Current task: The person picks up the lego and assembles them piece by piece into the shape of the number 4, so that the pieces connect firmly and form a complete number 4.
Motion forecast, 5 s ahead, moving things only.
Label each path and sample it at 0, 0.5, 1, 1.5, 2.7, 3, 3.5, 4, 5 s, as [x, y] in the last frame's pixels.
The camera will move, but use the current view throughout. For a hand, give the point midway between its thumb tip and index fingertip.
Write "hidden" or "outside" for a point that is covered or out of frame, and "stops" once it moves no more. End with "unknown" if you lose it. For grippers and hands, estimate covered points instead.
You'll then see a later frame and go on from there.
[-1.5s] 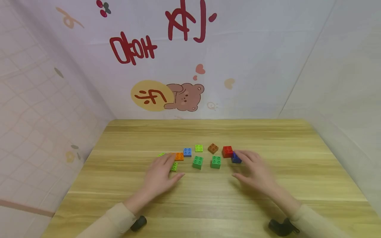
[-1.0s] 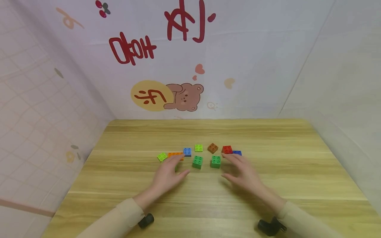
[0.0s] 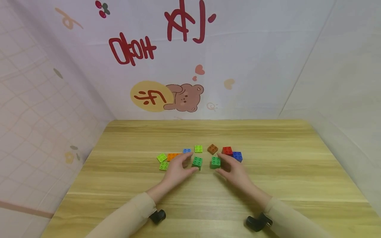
green square brick: [197, 163] [197, 163] [196, 164] [194, 163] [202, 162] [203, 164] stops
green square brick: [215, 163] [214, 164] [212, 167] [208, 170] [204, 172] stops
left hand: [196, 161] [197, 161] [197, 163] [194, 161] [202, 162] [203, 164] [204, 164] stops
right hand: [218, 163] [217, 165] [215, 167] [210, 169] [206, 171] stops

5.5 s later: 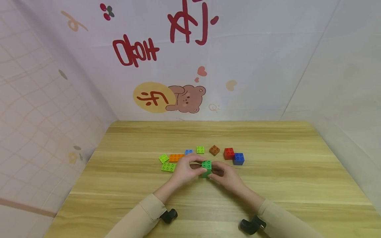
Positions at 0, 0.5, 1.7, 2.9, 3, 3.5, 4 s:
left hand: [208, 166] [206, 167] [207, 166] [173, 161] [172, 161] [171, 166] [173, 171]

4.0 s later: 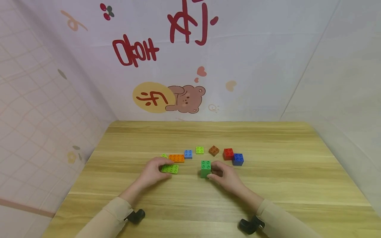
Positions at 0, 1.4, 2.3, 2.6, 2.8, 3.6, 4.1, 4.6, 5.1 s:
long lime green plate: [170, 169] [172, 171] [180, 171] [185, 168] [189, 164] [200, 161] stops
left hand: [173, 171] [174, 172] [182, 172] [188, 169] [192, 166] [202, 162] [205, 163] stops

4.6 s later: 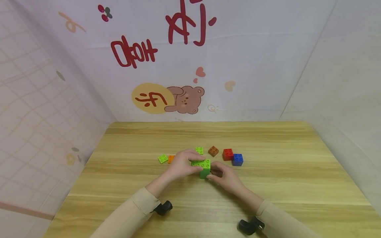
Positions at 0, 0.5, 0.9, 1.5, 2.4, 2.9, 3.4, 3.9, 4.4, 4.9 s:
left hand: [205, 165] [205, 165] [205, 165] [205, 166] [205, 166] [205, 165] [200, 161] [179, 152] stops

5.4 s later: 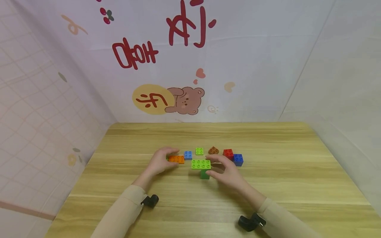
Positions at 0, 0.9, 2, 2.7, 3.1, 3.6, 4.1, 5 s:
long orange plate: [177, 159] [176, 160] [174, 159] [176, 155] [182, 155] [189, 160] [189, 163] [193, 163]
left hand: [179, 159] [179, 160] [176, 159] [179, 156] [184, 156] [192, 159] [193, 163] [195, 164]

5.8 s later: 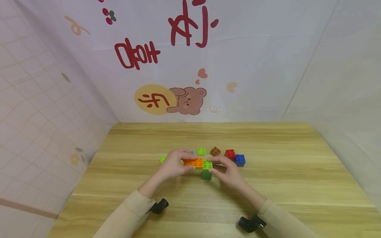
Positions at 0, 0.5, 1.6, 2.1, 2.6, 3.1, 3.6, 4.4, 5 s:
left hand: [197, 164] [197, 164] [197, 164] [197, 164] [196, 164] [196, 162] [172, 153] [165, 159] [165, 161]

